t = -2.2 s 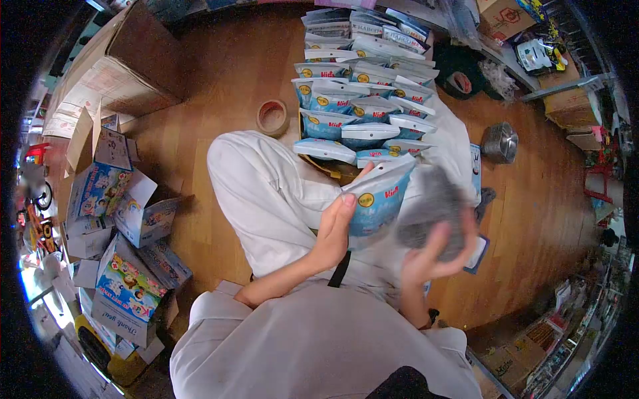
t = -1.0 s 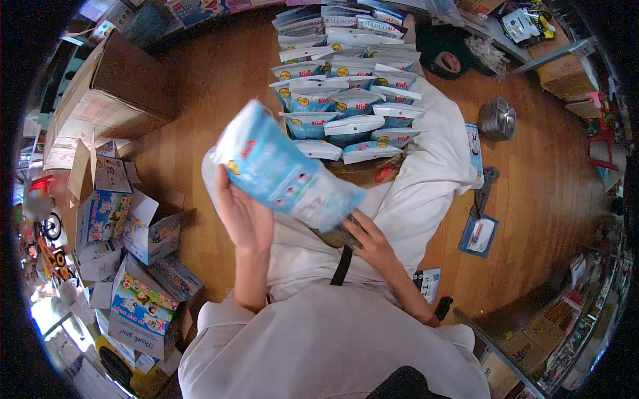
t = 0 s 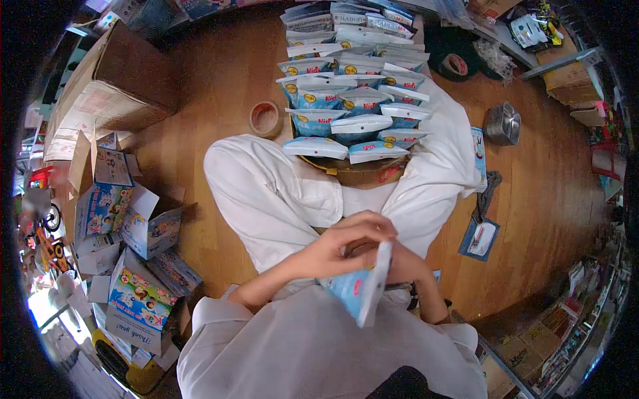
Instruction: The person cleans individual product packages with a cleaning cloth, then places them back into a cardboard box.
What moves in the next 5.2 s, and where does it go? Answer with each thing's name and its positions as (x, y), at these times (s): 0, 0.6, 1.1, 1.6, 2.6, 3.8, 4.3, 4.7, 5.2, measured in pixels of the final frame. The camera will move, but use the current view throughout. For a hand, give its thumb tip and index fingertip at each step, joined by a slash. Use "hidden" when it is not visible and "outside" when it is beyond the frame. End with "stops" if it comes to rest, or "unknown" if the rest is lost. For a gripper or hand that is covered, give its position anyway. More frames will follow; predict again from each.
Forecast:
gray cleaning cloth: (359, 247) (427, 189) (408, 179) (398, 177) (432, 154) (524, 225) (463, 198) (352, 216) (339, 226)
blue kids mask package: (359, 287) (432, 157) (404, 150) (398, 149) (387, 147) (400, 152) stops
blue kids mask package: (478, 155) (478, 155) (478, 155) (478, 155) (478, 155) (519, 183) (370, 216) (338, 145) (302, 132)
blue kids mask package: (377, 152) (372, 138) (367, 132) (371, 130) (377, 130) (377, 137) stops
left hand: (378, 257)/(390, 242) (364, 163)/(365, 144) (357, 159)/(354, 141) (362, 161)/(359, 142) (368, 162)/(371, 142) (390, 221)/(398, 205) (357, 203)/(374, 204) (309, 154)/(360, 152) (271, 148)/(322, 131)
right hand: (365, 285)/(355, 256) (432, 167)/(445, 149) (406, 159)/(415, 144) (392, 157)/(401, 147) (394, 151)/(391, 141) (545, 215)/(549, 202) (474, 189)/(481, 166) (340, 231)/(353, 191) (322, 205)/(348, 163)

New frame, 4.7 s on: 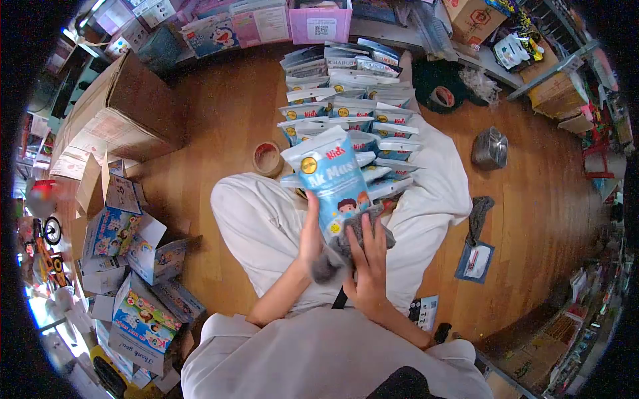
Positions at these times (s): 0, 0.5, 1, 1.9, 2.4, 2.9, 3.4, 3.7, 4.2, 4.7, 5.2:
gray cleaning cloth: (347, 247) (336, 256) (318, 257) (394, 210) (450, 186) (332, 208) (319, 226) (340, 263) (393, 253) (353, 310) (330, 223)
blue kids mask package: (333, 186) (303, 174) (323, 185) (368, 251) (341, 229) (342, 249) (369, 218) (318, 215) (293, 262) (331, 319) (344, 201)
left hand: (309, 194)/(353, 191) (276, 189)/(320, 173) (326, 231)/(339, 215) (334, 245)/(317, 191) (302, 216)/(322, 184) (317, 233)/(330, 209) (300, 208)/(337, 189) (266, 197)/(293, 183) (232, 228)/(252, 247) (351, 290)/(346, 285) (293, 186)/(297, 178)
right hand: (337, 260)/(348, 225) (321, 238)/(342, 201) (322, 255)/(349, 208) (391, 209)/(385, 193) (455, 188)/(466, 181) (334, 219)/(348, 167) (314, 252)/(325, 194) (341, 274)/(328, 259) (399, 267)/(397, 252) (343, 303)/(334, 263) (334, 212)/(344, 193)

